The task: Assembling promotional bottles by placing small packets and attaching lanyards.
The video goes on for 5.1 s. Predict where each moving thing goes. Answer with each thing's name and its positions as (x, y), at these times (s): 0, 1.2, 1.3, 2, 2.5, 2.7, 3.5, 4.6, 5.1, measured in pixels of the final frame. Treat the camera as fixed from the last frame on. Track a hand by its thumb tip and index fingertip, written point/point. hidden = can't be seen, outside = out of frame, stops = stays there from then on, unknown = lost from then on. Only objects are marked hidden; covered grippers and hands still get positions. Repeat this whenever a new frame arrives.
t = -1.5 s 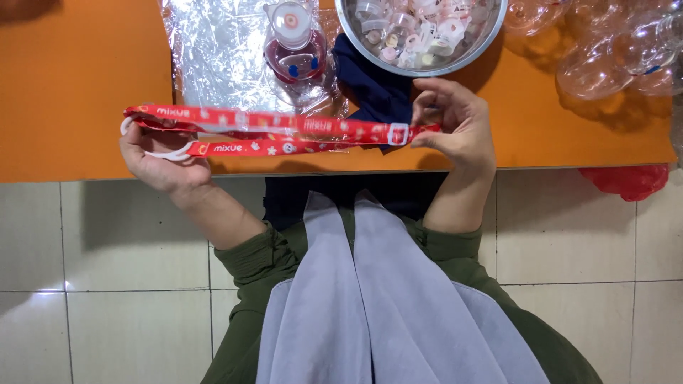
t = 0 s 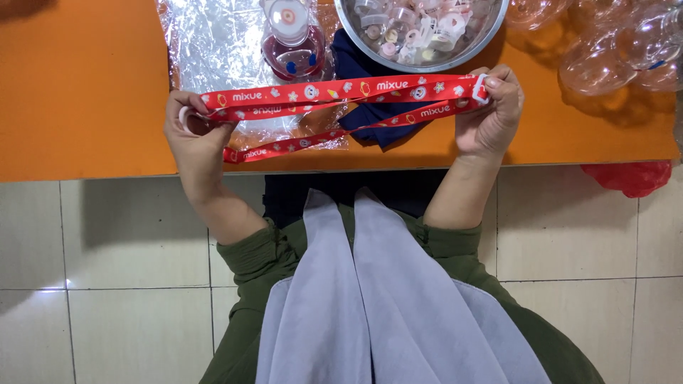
red Mixue lanyard with white ring: (331, 96) (328, 113) (323, 116) (350, 137) (345, 134) (340, 132) (333, 128) (315, 143) (282, 137)
left hand: (237, 116)/(205, 113) (209, 113)/(222, 125) (216, 111)/(229, 123) (330, 132)/(330, 92) (351, 149)/(327, 88) (360, 152)/(322, 85) (325, 114)/(332, 111) (298, 115)/(300, 80) (194, 116)/(195, 82)
right hand: (492, 81)/(489, 89) (468, 85)/(467, 91) (447, 90)/(444, 92) (355, 129)/(357, 121) (345, 129)/(346, 120) (344, 125)/(342, 113) (340, 125)/(341, 120) (342, 126)/(332, 107) (381, 146)/(385, 138)

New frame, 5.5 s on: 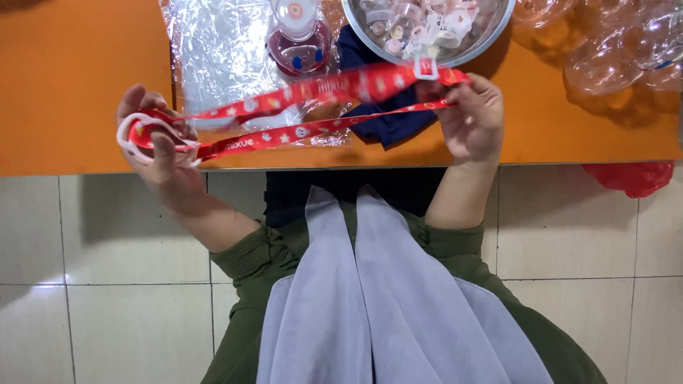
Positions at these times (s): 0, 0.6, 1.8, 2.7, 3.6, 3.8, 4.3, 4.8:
red Mixue lanyard with white ring: (296, 107) (278, 126) (318, 112) (321, 107) (343, 129) (315, 126) (357, 125) (350, 121)
left hand: (159, 134)/(143, 92) (164, 113)/(149, 92) (178, 116)/(171, 95) (180, 117)/(184, 113) (328, 121)/(326, 117) (406, 137)/(402, 112) (356, 138)/(357, 139) (227, 135)/(250, 150)
right hand: (458, 90)/(448, 97) (394, 152)/(382, 123) (468, 100)/(465, 79) (471, 98)/(470, 75) (420, 112)/(417, 91) (403, 124)/(401, 100) (433, 111)/(425, 89) (477, 93)/(475, 69)

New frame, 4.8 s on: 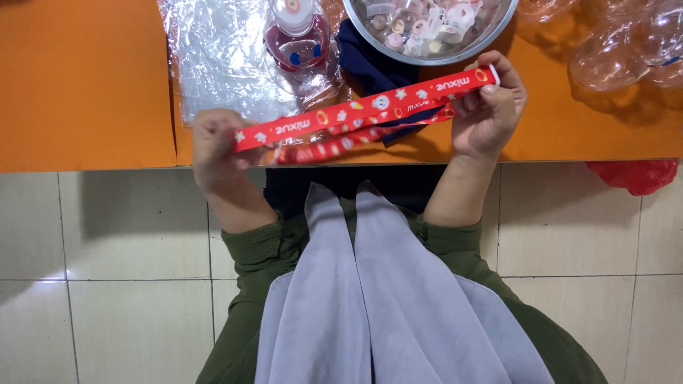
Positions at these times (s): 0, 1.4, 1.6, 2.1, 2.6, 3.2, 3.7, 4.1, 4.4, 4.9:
red Mixue lanyard with white ring: (352, 117) (357, 111) (366, 109) (369, 107) (372, 102) (373, 99) (364, 116) (372, 109) (374, 110) (344, 109)
left hand: (226, 131)/(250, 147) (349, 122)/(355, 118) (345, 125)/(355, 89) (360, 132)/(359, 89) (365, 120)/(362, 92) (352, 118)/(355, 100) (313, 117)/(324, 118) (348, 136)/(340, 110) (350, 133)/(338, 135) (334, 139)/(317, 91)
right hand: (483, 88)/(481, 64) (328, 131)/(332, 124) (337, 122)/(343, 115) (346, 116)/(357, 108) (358, 106)/(371, 108) (371, 103)/(383, 97) (335, 133)/(347, 105) (348, 115)/(356, 106) (353, 107)/(349, 102) (353, 127)/(345, 113)

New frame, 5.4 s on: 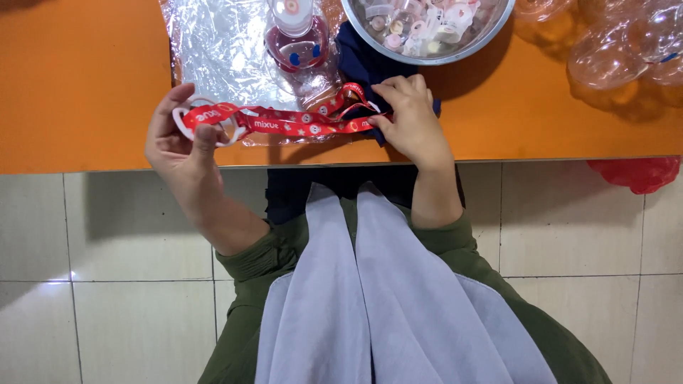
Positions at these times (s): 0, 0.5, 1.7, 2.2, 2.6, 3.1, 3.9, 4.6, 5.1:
red Mixue lanyard with white ring: (283, 123) (285, 122) (324, 100) (344, 100) (341, 126) (340, 109) (366, 106) (368, 112) (363, 112)
left hand: (207, 128)/(188, 92) (131, 127)/(146, 103) (147, 119)/(170, 110) (253, 111)/(239, 80) (318, 106)/(321, 83) (321, 110)/(307, 72) (240, 121)/(242, 108) (254, 136)/(246, 119) (260, 135)/(248, 125)
right hand: (369, 119)/(372, 86) (409, 74)/(409, 62) (488, 72)/(494, 51) (449, 89)/(451, 76) (336, 151)/(339, 144) (349, 126)/(348, 112) (512, 65)/(516, 56) (520, 67)/(517, 58) (510, 61)/(497, 54)

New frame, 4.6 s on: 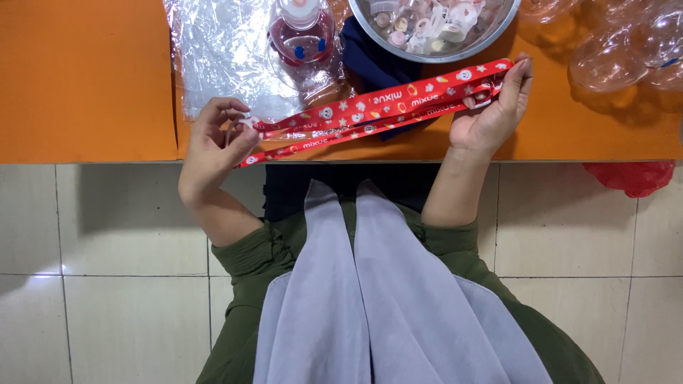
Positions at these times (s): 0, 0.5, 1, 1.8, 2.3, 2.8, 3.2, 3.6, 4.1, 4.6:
red Mixue lanyard with white ring: (371, 111) (367, 110) (358, 107) (316, 118) (328, 113) (315, 113) (315, 87) (303, 72) (308, 76) (322, 91)
left hand: (256, 132)/(248, 114) (261, 131)/(250, 120) (234, 106)/(239, 110) (160, 117)/(187, 134) (175, 133)/(181, 135) (132, 115)/(144, 102) (146, 108)/(131, 85) (148, 122)/(100, 77) (165, 114)/(129, 74) (164, 113)/(176, 114)
right hand: (522, 70)/(520, 61) (513, 63)/(500, 56) (506, 60)/(488, 66) (439, 97)/(455, 67) (466, 89)/(471, 83) (465, 99)/(478, 79) (463, 88)/(472, 66) (456, 75)/(462, 64) (457, 75)/(461, 65) (467, 81)/(479, 68)

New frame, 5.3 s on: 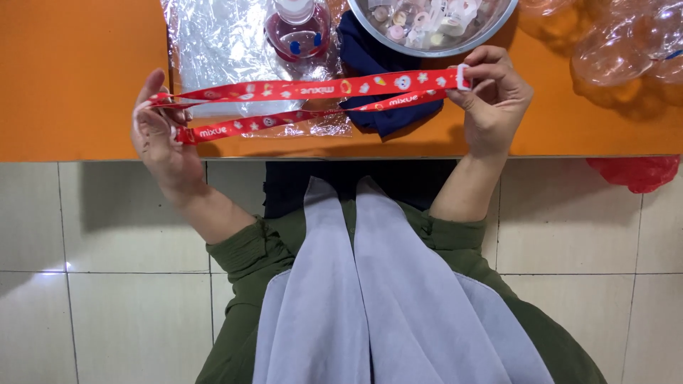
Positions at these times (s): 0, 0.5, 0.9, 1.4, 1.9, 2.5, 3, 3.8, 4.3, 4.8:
red Mixue lanyard with white ring: (312, 96) (307, 97) (313, 91) (337, 105) (311, 107) (297, 112) (304, 109) (389, 91) (362, 111) (349, 136)
left hand: (143, 112)/(170, 100) (149, 118)/(155, 89) (172, 101)/(170, 80) (255, 88)/(250, 87) (384, 124)/(407, 117) (245, 89)/(256, 66) (294, 100)/(324, 86) (387, 152)/(390, 177) (337, 109)/(370, 130) (340, 111)/(349, 134)
right hand: (460, 87)/(471, 74) (454, 93)/(471, 88) (451, 91)/(468, 89) (436, 97)/(450, 95) (375, 126)/(388, 124) (359, 162)/(367, 156) (369, 117)/(341, 104) (411, 59)/(373, 52) (367, 102)/(351, 114) (362, 126)/(354, 149)

